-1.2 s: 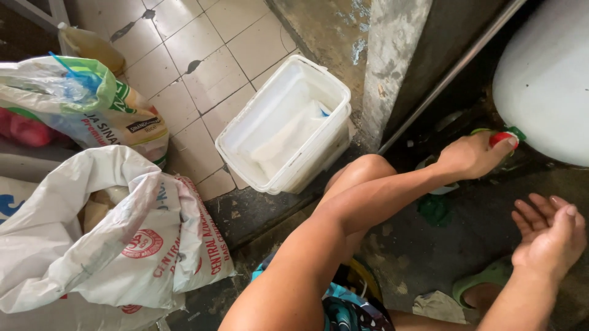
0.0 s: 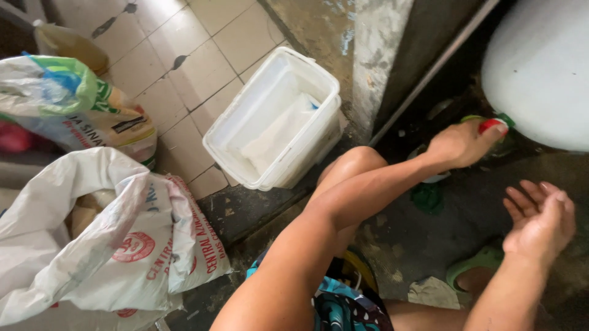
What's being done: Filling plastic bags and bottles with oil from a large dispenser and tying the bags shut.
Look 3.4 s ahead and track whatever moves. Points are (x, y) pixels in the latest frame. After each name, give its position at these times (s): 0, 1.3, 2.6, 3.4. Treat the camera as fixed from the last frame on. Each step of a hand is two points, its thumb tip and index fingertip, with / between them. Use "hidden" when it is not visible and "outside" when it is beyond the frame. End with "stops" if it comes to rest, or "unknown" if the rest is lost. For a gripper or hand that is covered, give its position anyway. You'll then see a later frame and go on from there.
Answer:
red dispenser tap handle: (492, 126) (499, 128) (493, 125) (498, 137)
left hand: (504, 123)/(484, 136) (500, 130)/(477, 142) (490, 119)/(480, 141) (504, 138)/(479, 145)
right hand: (556, 192)/(543, 183) (572, 192)/(556, 184) (583, 196)/(566, 186) outside

